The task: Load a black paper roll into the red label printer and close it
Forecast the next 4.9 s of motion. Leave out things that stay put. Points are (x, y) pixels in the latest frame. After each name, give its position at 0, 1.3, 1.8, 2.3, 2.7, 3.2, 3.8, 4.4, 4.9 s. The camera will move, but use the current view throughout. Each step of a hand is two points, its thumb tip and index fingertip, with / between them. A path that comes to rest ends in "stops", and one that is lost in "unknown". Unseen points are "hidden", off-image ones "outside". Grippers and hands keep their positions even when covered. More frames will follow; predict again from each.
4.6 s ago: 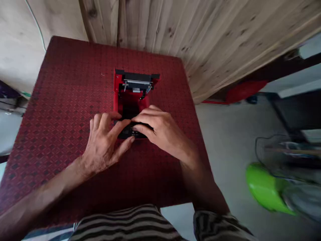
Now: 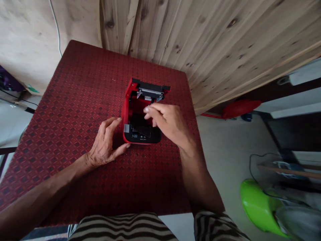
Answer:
black paper roll with white ends: (140, 121) (171, 107) stops
black paper roll with white ends: (169, 125) (169, 125) (169, 125) (179, 125) (178, 120) (141, 114) (136, 117) stops
left hand: (128, 144)/(120, 118) (128, 142)/(125, 118) (128, 142)/(125, 118) (129, 142)/(126, 118) (129, 143)/(125, 119) (129, 144)/(125, 119) (129, 143)/(128, 120) (126, 142)/(123, 113) (146, 84)/(145, 73)
right hand: (144, 108)/(140, 116) (170, 110)/(169, 105) (178, 118)/(179, 109) (174, 128)/(175, 120) (174, 129)/(170, 114) (146, 115)/(139, 113) (141, 112)/(135, 114) (140, 128)/(137, 125) (152, 131)/(146, 136)

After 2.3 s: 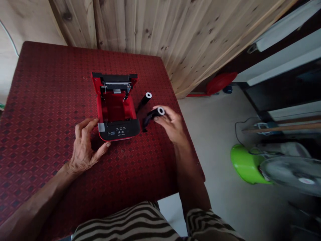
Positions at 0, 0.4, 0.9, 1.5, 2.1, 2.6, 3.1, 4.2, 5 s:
red label printer with black hinged lid: (116, 107) (116, 107) (116, 107) (116, 107) (116, 107) (117, 105) (119, 112) stops
black paper roll with white ends: (157, 113) (144, 109) (116, 111) (114, 114) stops
left hand: (110, 142)/(98, 119) (110, 143)/(98, 120) (110, 143)/(98, 120) (110, 143)/(100, 121) (102, 143)/(93, 114) (101, 80)/(104, 68) (110, 132)/(112, 121) (109, 142)/(106, 128) (111, 140)/(105, 128)
right hand: (152, 118)/(153, 109) (143, 120)/(137, 105) (121, 111)/(115, 110) (117, 109)/(113, 111) (116, 126)/(112, 123) (127, 126)/(122, 132) (128, 133)/(120, 132) (124, 152)/(126, 155) (124, 151)/(126, 156)

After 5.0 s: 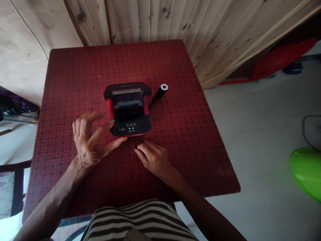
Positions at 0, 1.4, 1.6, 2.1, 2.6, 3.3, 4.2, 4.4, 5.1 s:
red label printer with black hinged lid: (129, 108) (125, 101) stops
black paper roll with white ends: (161, 92) (161, 92) (161, 92) (161, 92) (161, 92) (161, 92) (128, 109) (126, 109) (126, 112)
black paper roll with white ends: (129, 111) (123, 108) (122, 106) (137, 97) (163, 113) stops
left hand: (122, 136)/(115, 125) (124, 139)/(104, 111) (124, 139)/(104, 110) (124, 139)/(105, 110) (124, 139)/(106, 109) stops
right hand: (136, 147)/(139, 153) (125, 107)/(122, 101) (126, 106)/(123, 102) (144, 105)/(140, 94) (162, 118)/(164, 109) (158, 97)/(158, 86) (133, 109)/(127, 108) (131, 108)/(127, 107) (127, 106)/(125, 110)

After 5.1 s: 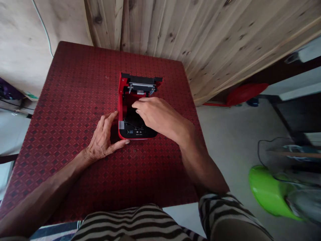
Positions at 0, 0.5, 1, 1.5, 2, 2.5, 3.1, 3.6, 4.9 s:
red label printer with black hinged lid: (136, 104) (136, 104) (140, 109) (138, 112) (139, 114) (139, 114) (139, 113) (138, 105) (138, 105)
left hand: (129, 141)/(118, 111) (117, 126)/(108, 92) (130, 109)/(136, 105) (134, 145)/(134, 118) (133, 142)/(129, 116) (126, 139)/(127, 126) (127, 138)/(123, 127) (128, 139)/(123, 123) (129, 140)/(118, 115)
right hand: (137, 110)/(132, 113) (142, 122)/(136, 124) (146, 129)/(138, 130) (144, 130)/(138, 128) (140, 154)/(142, 159) (134, 150)/(137, 156) (134, 151)/(136, 156) (155, 141)/(153, 143) (133, 113)/(131, 112)

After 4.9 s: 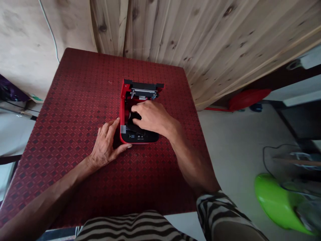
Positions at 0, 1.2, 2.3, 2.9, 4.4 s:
black paper roll with white ends: (135, 116) (175, 105) (171, 110) stops
black paper roll with white ends: (170, 126) (170, 126) (188, 124) (138, 113) (135, 118)
left hand: (130, 144)/(120, 119) (130, 144)/(120, 117) (130, 145)/(121, 117) (130, 146)/(121, 118) (117, 113)/(111, 83)
right hand: (135, 117)/(133, 116) (175, 108)/(175, 104) (181, 130)/(183, 120) (142, 117)/(137, 111) (146, 126)/(140, 132)

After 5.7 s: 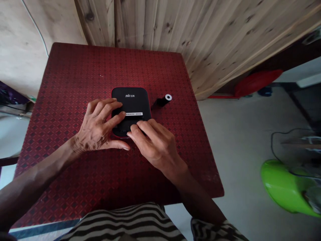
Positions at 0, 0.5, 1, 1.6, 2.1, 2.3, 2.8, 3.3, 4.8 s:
red label printer with black hinged lid: (131, 110) (130, 103) stops
black paper roll with white ends: (165, 100) (165, 100) (165, 100) (165, 100) (165, 100) (165, 100) (165, 100) (165, 100) (160, 116)
black paper roll with white ends: (129, 113) (129, 113) (129, 113) (129, 113) (129, 113) (128, 110) (129, 107) (173, 111) hidden
left hand: (129, 150)/(127, 118) (120, 141)/(116, 125) (122, 138)/(118, 125) (125, 137)/(117, 122) (125, 139)/(108, 112) (124, 139)/(111, 113) stops
right hand: (135, 133)/(131, 133) (135, 150)/(140, 158) (135, 149)/(140, 156) (139, 151)/(145, 161) (132, 107)/(128, 112) (128, 110)/(126, 109) (127, 110)/(126, 107) (171, 115)/(173, 106) (162, 123)/(155, 113)

